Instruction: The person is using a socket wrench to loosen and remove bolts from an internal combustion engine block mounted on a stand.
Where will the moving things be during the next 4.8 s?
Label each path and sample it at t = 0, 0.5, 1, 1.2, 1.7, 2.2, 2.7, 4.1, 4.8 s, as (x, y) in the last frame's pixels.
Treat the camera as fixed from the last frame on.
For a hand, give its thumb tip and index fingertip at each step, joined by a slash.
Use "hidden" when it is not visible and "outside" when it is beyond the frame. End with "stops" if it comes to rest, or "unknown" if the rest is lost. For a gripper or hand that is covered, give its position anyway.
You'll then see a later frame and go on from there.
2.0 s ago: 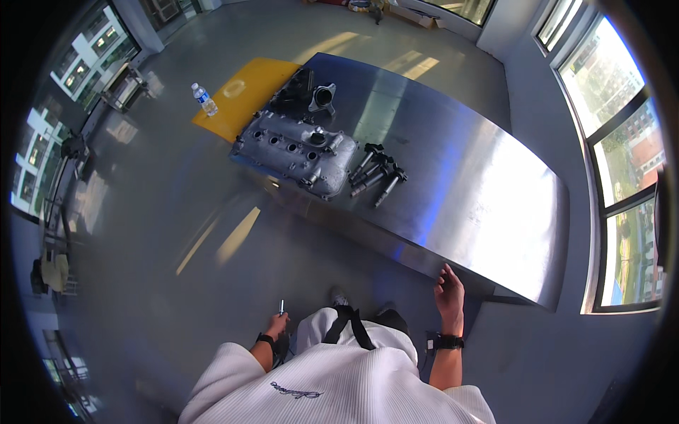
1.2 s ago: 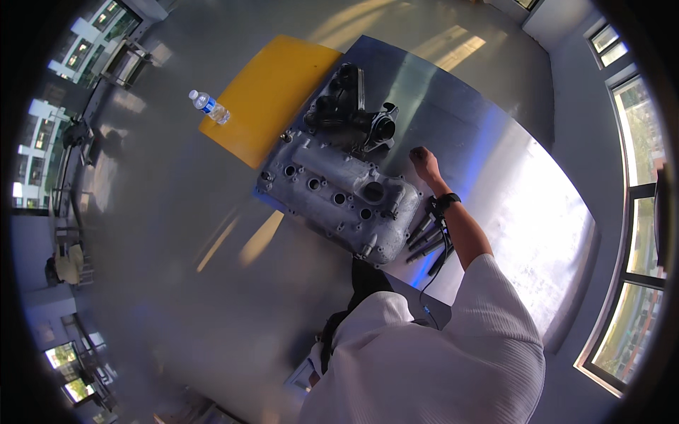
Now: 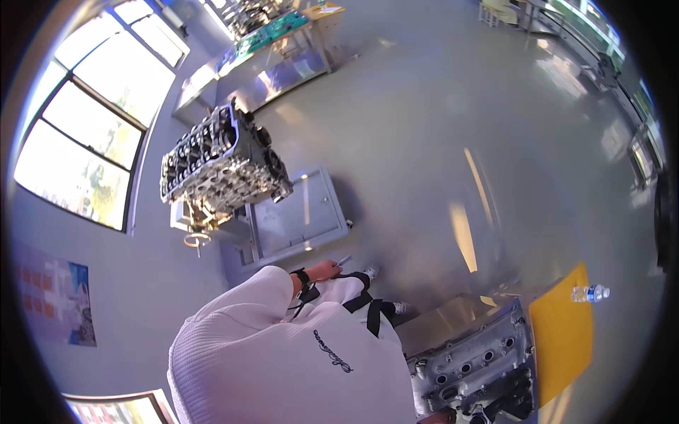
black-handled socket driver: (337, 265) (294, 279) (262, 198) (258, 164) (294, 88) (284, 63) (254, 51) (211, 78) (212, 83)
left hand: (344, 270)/(338, 274) (299, 273)/(298, 282) (262, 190)/(273, 197) (257, 156)/(265, 155) (271, 89)/(275, 93) (265, 68)/(270, 68) (237, 61)/(243, 58) (209, 80)/(209, 81) (212, 82)/(211, 86)
right hand: (480, 386)/(485, 388) (454, 345)/(461, 346) (345, 223)/(351, 221) (291, 189)/(292, 188) (307, 86)/(313, 88) (295, 60)/(298, 62) (261, 47)/(262, 48) (214, 71)/(210, 74) (212, 77)/(208, 81)

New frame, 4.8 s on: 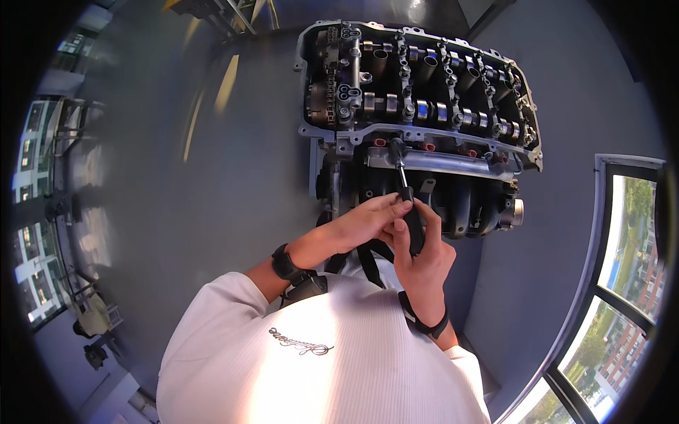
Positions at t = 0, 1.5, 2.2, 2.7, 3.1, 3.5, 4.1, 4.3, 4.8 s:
black-handled socket driver: (407, 195) (384, 157) (396, 161) (432, 181) (411, 190) (433, 192) (462, 196) (430, 255) (439, 359)
left hand: (406, 202)/(419, 211) (392, 146)/(404, 163) (397, 143)/(403, 166) (442, 203)/(456, 190) (447, 208)/(441, 194) (460, 200)/(450, 190) (462, 261)/(452, 241) (438, 289)/(429, 275) (438, 375)/(433, 372)
right hand: (402, 222)/(420, 207) (392, 186)/(392, 204) (372, 223)/(392, 223) (422, 207)/(439, 199) (432, 199)/(449, 196) (436, 186)/(452, 177) (451, 235)/(490, 254) (439, 327)/(465, 341) outside

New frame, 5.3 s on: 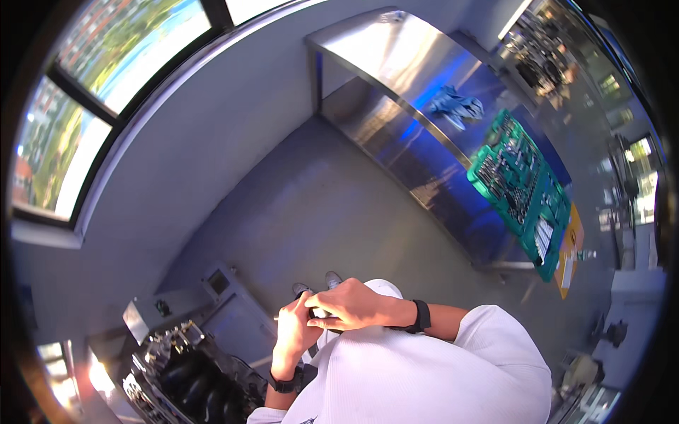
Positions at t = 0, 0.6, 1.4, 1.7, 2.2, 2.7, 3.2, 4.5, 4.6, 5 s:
black-handled socket driver: (315, 313) (425, 188) (504, 183) (504, 179) (484, 155) (485, 154) (501, 168) (497, 175) stops
large ratchet wrench with extension and socket: (505, 193) (505, 193) (505, 193) (505, 193) (498, 183) (538, 192) (548, 203) (507, 215) (495, 235) (456, 309)
left hand: (327, 312)/(316, 308) (446, 157)/(442, 155) (535, 162)/(532, 161) (534, 159)/(530, 156) (518, 138)/(513, 138) (513, 137)/(508, 137) (522, 153)/(521, 151) (475, 234)/(470, 235) (460, 264)/(456, 264) (411, 360)/(410, 359)
right hand: (316, 323)/(318, 308) (478, 152)/(482, 157) (544, 165)/(540, 169) (544, 161)/(541, 165) (525, 157)/(527, 157) (567, 157)/(564, 156) (584, 169)/(577, 168) (549, 195)/(548, 201) (541, 223)/(539, 224) (497, 328)/(497, 318)

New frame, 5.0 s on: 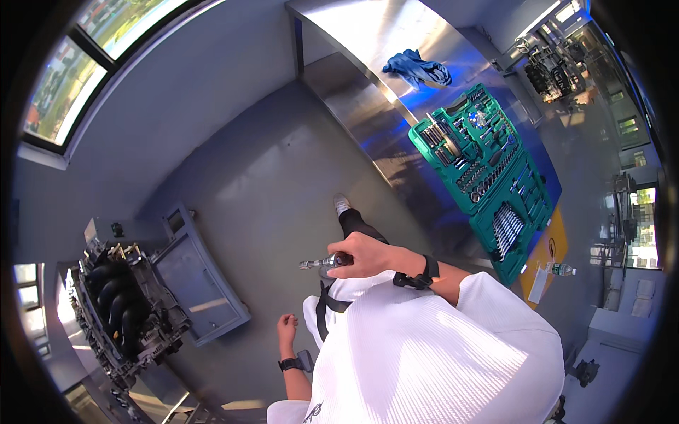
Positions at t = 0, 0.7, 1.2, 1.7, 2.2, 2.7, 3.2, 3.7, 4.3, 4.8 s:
large ratchet wrench with extension and socket: (339, 261) (157, 361) (108, 383) (106, 384) (105, 373) (104, 372) (101, 371) (95, 368) (92, 361) (89, 357)
left hand: (293, 317)/(295, 316) (254, 387)/(257, 384) (214, 399)/(217, 396) (170, 414)/(172, 411) (114, 393)/(111, 393) (101, 376)/(103, 377) (104, 380)/(104, 381) (106, 379)/(107, 379) (101, 373)/(101, 374) (93, 359)/(95, 365)
right hand: (334, 273)/(344, 263) (158, 375)/(159, 365) (101, 381)/(107, 381) (110, 387)/(105, 382) (109, 380)/(102, 371) (107, 377)/(101, 371) (100, 364)/(98, 366) (91, 359)/(87, 361) (73, 339)/(78, 342) (72, 337)/(74, 339)

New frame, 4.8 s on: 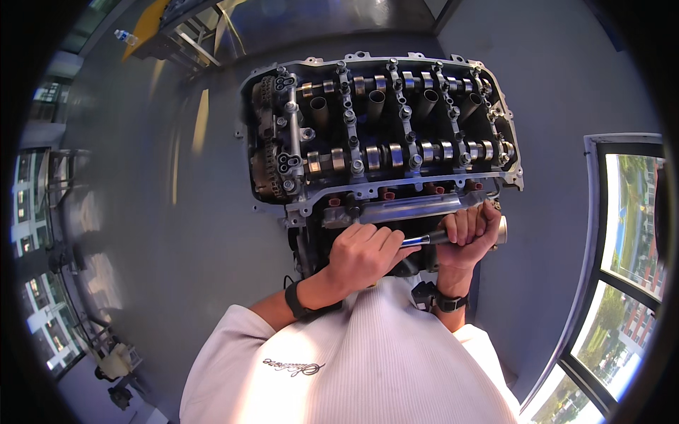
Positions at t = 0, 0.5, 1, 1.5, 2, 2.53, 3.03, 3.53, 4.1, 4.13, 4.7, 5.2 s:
large ratchet wrench with extension and socket: (422, 240) (377, 234) (431, 244) (426, 262) (473, 278) (547, 227) (532, 237) (525, 231) (534, 264) (544, 259) (554, 228) (552, 233)
left hand: (411, 245)/(395, 241) (380, 246)/(372, 232) (369, 245)/(380, 236) (368, 244)/(371, 240) (432, 263)/(433, 271) (514, 220)/(526, 216) (505, 226)/(519, 222) (519, 240)/(524, 225) (541, 241)/(531, 258) (542, 242)/(532, 259) (543, 250)/(537, 238) (536, 235)/(520, 224)
right hand: (494, 201)/(486, 233) (463, 147)/(453, 201) (511, 201)/(496, 215) (469, 267)/(462, 263) (515, 277)/(510, 266) (565, 224)/(563, 221) (537, 246)/(538, 234) (528, 248)/(533, 240) (536, 270)/(531, 250) (540, 270)/(540, 250) (583, 212)/(591, 189) (567, 225)/(573, 219)

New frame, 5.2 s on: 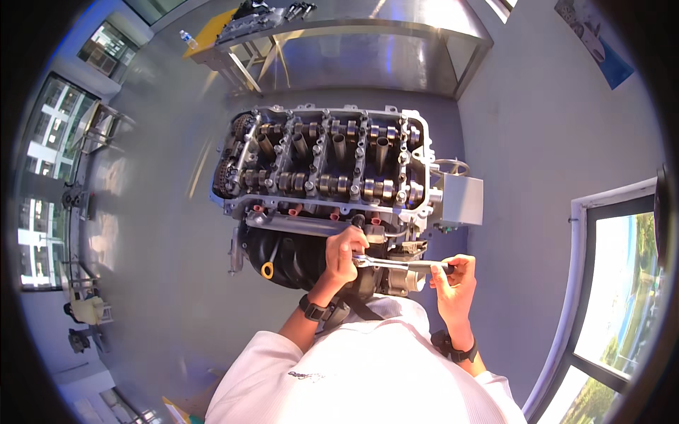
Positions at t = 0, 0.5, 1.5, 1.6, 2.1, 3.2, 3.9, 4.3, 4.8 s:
large ratchet wrench with extension and socket: (401, 265) (396, 235) (440, 269) (441, 270) (467, 279) (485, 145) (486, 131) (500, 169) (491, 137)
left hand: (343, 244)/(364, 246) (374, 246)/(378, 242) (391, 249)/(404, 248) (391, 249)/(405, 249) (443, 291)/(432, 265) (488, 157)/(485, 150) (482, 144)/(474, 140) (484, 158)/(479, 158) (493, 153)/(480, 150)
right hand: (439, 266)/(453, 263) (393, 202)/(408, 180) (462, 288)/(468, 277) (464, 288)/(470, 277) (493, 274)/(486, 277) (482, 129)/(483, 127) (484, 98)/(489, 108) (521, 177)/(521, 169) (493, 105)/(496, 109)

